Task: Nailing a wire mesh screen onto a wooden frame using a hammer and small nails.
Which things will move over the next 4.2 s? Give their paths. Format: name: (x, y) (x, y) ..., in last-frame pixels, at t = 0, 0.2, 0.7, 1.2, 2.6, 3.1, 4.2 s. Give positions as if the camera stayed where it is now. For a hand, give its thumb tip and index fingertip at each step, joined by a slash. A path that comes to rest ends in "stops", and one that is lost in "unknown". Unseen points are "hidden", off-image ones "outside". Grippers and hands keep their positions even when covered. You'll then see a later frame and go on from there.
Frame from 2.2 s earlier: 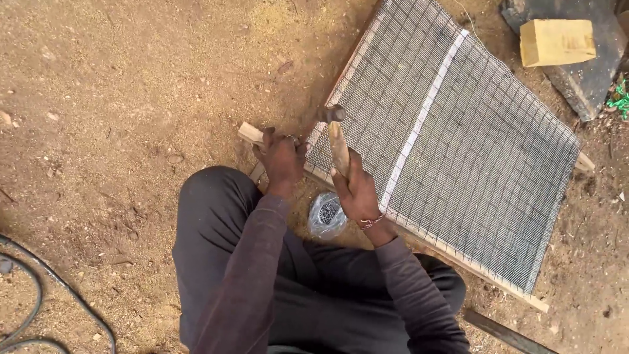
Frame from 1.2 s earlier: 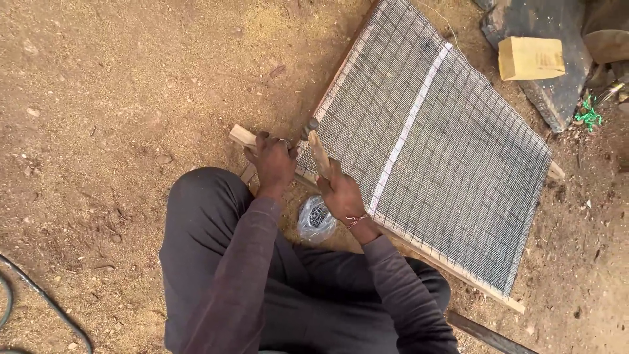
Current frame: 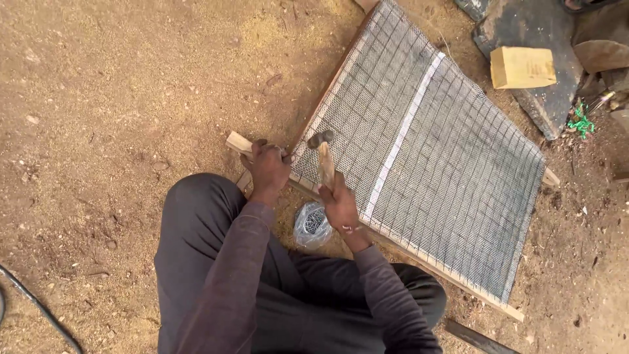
ball-peen hammer with wooden handle: (325, 164) (327, 173) (396, 220) (425, 230) (419, 228) (416, 225) (403, 223)
left hand: (290, 160)/(287, 160) (290, 160)/(286, 160) (321, 192)/(316, 189) (317, 231)/(320, 226) (330, 217)/(327, 216) (332, 169)/(335, 164) (324, 105)/(330, 105)
right hand: (321, 185)/(328, 179) (318, 188)/(330, 178) (385, 237)/(385, 232) (416, 243)/(414, 241) (410, 240)/(407, 239) (407, 237)/(405, 237) (396, 234)/(393, 234)

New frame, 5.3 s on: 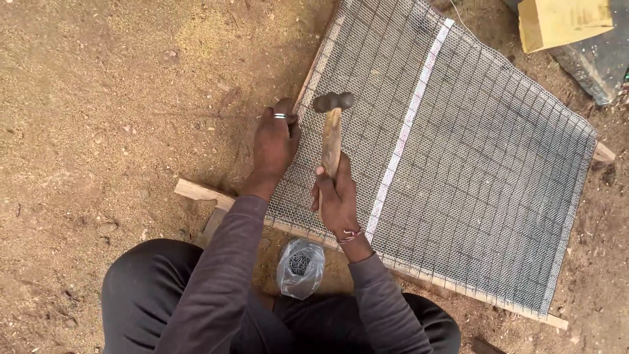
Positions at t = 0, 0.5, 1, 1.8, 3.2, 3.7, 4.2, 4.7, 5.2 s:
ball-peen hammer with wooden handle: (331, 143) (358, 138) (352, 154) (322, 152) (329, 154) (321, 155) (411, 231) (426, 238) (424, 237)
left hand: (294, 124)/(291, 101) (290, 136)/(259, 102) (295, 138)/(287, 134) (299, 137)/(291, 138) (300, 137)/(291, 137) (304, 139)/(294, 139) (314, 251)/(315, 250) (301, 256)/(306, 249) (311, 265)/(314, 246)
right hand: (320, 167)/(328, 151) (342, 163)/(343, 148) (332, 175)/(336, 161) (314, 168)/(310, 166) (317, 176)/(320, 176) (313, 178)/(320, 172) (397, 253)/(394, 248) (410, 259)/(406, 255) (408, 257)/(404, 252)

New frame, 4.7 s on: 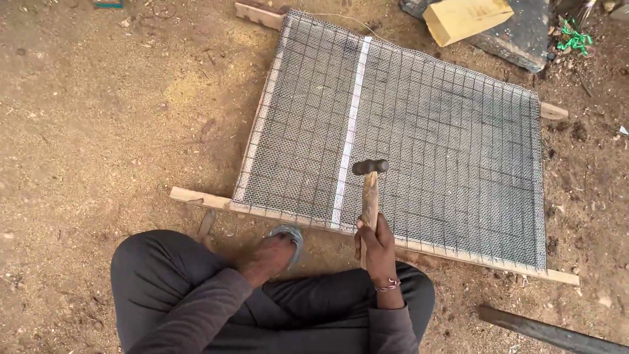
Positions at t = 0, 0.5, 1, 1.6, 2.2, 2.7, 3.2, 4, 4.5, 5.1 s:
ball-peen hammer with wooden handle: (370, 202) (368, 202) (370, 203) (368, 206) (361, 201) (299, 76) (291, 78) (287, 68) (285, 81) (298, 57)
left hand: (284, 254)/(288, 248) (288, 256)/(290, 240) (285, 175)/(287, 173) (266, 73)/(268, 71) (273, 77)/(272, 78) (270, 84)/(264, 67) (265, 85)/(259, 54) (255, 85)/(256, 84) stops
right hand: (360, 222)/(358, 221) (359, 222)/(356, 220) (362, 221)/(357, 219) (362, 221)/(360, 224) (354, 215)/(351, 218) (295, 92)/(295, 97) (285, 94)/(286, 98) (276, 92)/(278, 96) (287, 96)/(289, 91) (291, 78)/(291, 86)

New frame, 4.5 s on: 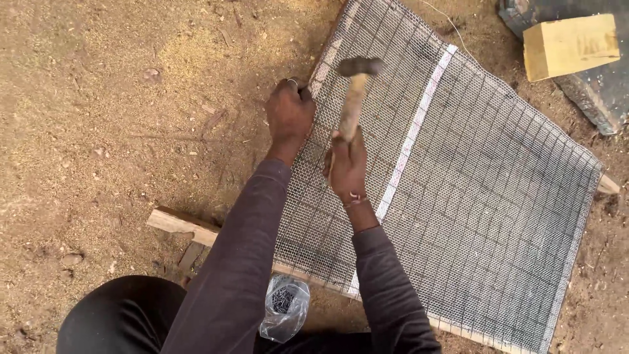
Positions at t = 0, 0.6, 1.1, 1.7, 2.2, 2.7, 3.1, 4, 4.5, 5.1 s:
ball-peen hammer with wooden handle: (351, 108) (383, 85) (343, 96) (331, 110) (410, 283) (421, 289) (429, 295) hidden hidden (466, 158)
left hand: (302, 90)/(303, 89) (300, 87)/(299, 86) (297, 84)/(295, 79) (289, 89)/(284, 81) (285, 285)/(290, 285) (277, 285)/(283, 277) (287, 287)/(292, 274) outside unknown
right hand: (349, 132)/(351, 122) (363, 112)/(358, 120) (333, 123)/(333, 130) (326, 144)/(327, 143) (397, 303)/(389, 299) (409, 309)/(400, 308) (417, 312)/(407, 310) unknown

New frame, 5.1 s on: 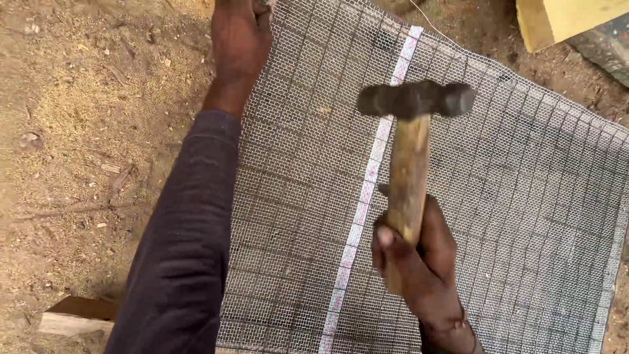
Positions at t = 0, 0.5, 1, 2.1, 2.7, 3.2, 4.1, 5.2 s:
ball-peen hammer with wooden handle: (409, 177) (291, 36) (315, 34) (317, 45) (319, 50) (342, 37) (347, 36) hidden
left hand: (266, 10)/(259, 5) (259, 14)/outside (264, 40)/outside (247, 73)/(235, 32) (251, 82)/(236, 64) (251, 84)/(242, 70) (256, 84)/(251, 78) (247, 98)/(239, 83)
right hand: (385, 228)/(386, 193) (286, 75)/(292, 78) (305, 73)/(305, 69) (302, 80)/(313, 75) (306, 80)/(310, 87) (310, 69)/(309, 71) (317, 76)/(321, 79) unknown

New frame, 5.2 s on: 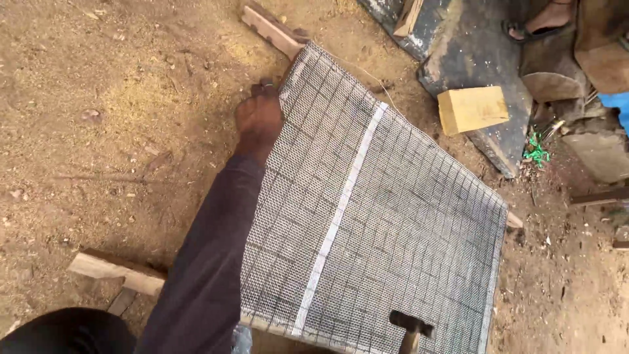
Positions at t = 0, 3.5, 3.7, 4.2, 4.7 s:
left hand: (270, 107)/(265, 96) (298, 59)/(302, 53) (292, 63)/(294, 58) unknown

